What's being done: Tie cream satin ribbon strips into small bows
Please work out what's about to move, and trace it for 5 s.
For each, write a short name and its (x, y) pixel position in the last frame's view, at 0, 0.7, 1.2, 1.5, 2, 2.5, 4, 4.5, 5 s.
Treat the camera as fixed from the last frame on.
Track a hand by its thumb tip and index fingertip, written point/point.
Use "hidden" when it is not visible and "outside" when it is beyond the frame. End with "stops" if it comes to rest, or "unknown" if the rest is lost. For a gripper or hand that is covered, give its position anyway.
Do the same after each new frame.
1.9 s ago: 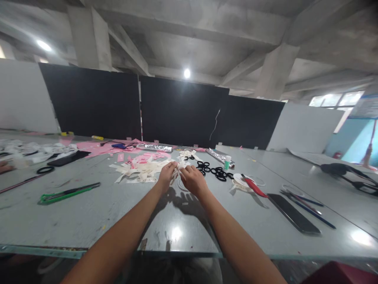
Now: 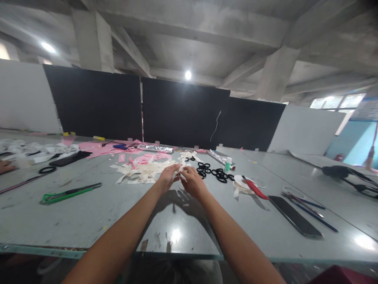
left hand: (181, 164)/(183, 166) (185, 167)/(184, 167) (190, 174)/(187, 175) (186, 168)/(182, 165) (184, 166)/(183, 164) (182, 166)/(182, 168) (181, 164)/(182, 167) (185, 170)/(184, 169) (182, 166)/(180, 164)
right hand: (183, 179)/(178, 172) (189, 166)/(182, 167) unknown

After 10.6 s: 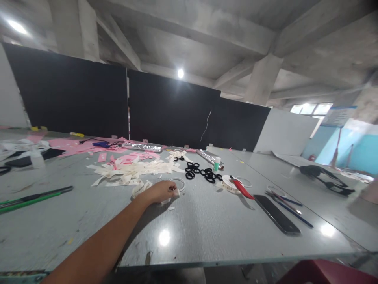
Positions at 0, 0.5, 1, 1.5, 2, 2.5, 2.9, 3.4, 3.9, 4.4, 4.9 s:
cream satin ribbon strip: (172, 197) (171, 198) (169, 196) (171, 196) (170, 177) (169, 175) (172, 176) (172, 176) (172, 178) (174, 177) (174, 173)
left hand: (176, 194)/(176, 193) (176, 194)/(177, 193) (168, 193)/(173, 185) (168, 188)/(173, 185) (170, 172)/(169, 168) (171, 171)/(168, 175) (173, 173)/(170, 177) (173, 173)/(171, 175) (170, 170)/(170, 173) (171, 173)/(171, 171) (172, 171)/(173, 171)

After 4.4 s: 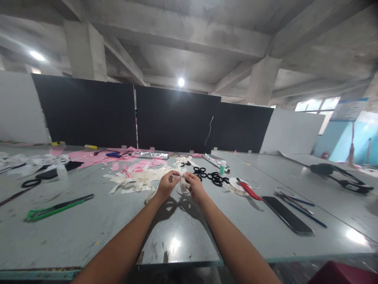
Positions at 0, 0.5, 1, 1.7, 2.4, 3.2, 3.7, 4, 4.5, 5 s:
cream satin ribbon strip: (182, 181) (182, 177) (182, 173) (180, 172) (176, 173) stops
left hand: (179, 177)/(179, 176) (181, 176)/(181, 176) (182, 175)/(182, 175) (176, 170)/(174, 163) (175, 171)/(171, 163) (173, 172)/(170, 163) (174, 172)/(170, 163) stops
right hand: (184, 175)/(183, 177) (183, 174)/(182, 172) (185, 174)/(187, 169) (190, 173)/(189, 172) (181, 176)/(179, 172) (178, 178)/(177, 173) (179, 178)/(177, 174) (179, 179)/(177, 173) (180, 180)/(176, 175) (181, 186)/(174, 172)

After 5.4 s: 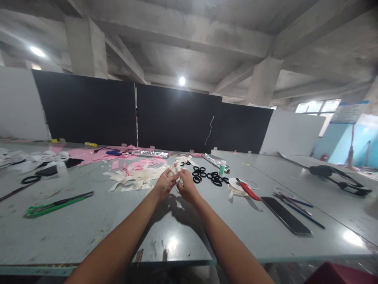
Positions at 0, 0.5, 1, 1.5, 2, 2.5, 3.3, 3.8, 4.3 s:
cream satin ribbon strip: (177, 173) (179, 173) (186, 167) (191, 184) (190, 195) (194, 194) (193, 199) (193, 196) (192, 192)
left hand: (180, 175)/(177, 164) (180, 174)/(182, 169) (183, 171)/(183, 157) (183, 199)/(187, 179) (191, 205)/(191, 181) (178, 202)/(180, 179) (184, 206)/(182, 180) (182, 203)/(188, 187) (191, 185)/(193, 188)
right hand: (178, 184)/(173, 170) (182, 173)/(179, 170) (191, 168)/(188, 158) (189, 198)/(194, 170) (192, 204)/(187, 181) (210, 191)/(199, 172) (197, 203)/(192, 176) (201, 200)/(193, 176) (196, 189)/(190, 176)

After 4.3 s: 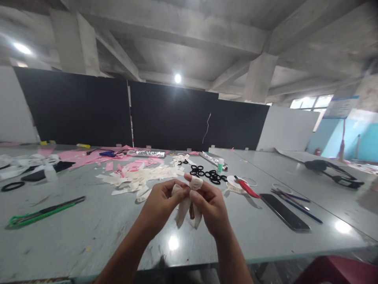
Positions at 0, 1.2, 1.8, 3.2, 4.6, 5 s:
cream satin ribbon strip: (188, 194) (184, 194) (189, 187) (175, 174) (178, 201) (178, 201)
left hand: (188, 188)/(190, 190) (184, 187)/(178, 197) (186, 194)/(186, 185) (174, 169)/(173, 176) (180, 183)/(185, 179) (182, 182)/(182, 179)
right hand: (193, 192)/(186, 177) (186, 197)/(187, 202) (190, 196)/(189, 207) (180, 169)/(179, 166) (192, 184)/(191, 183) (184, 178)/(183, 175)

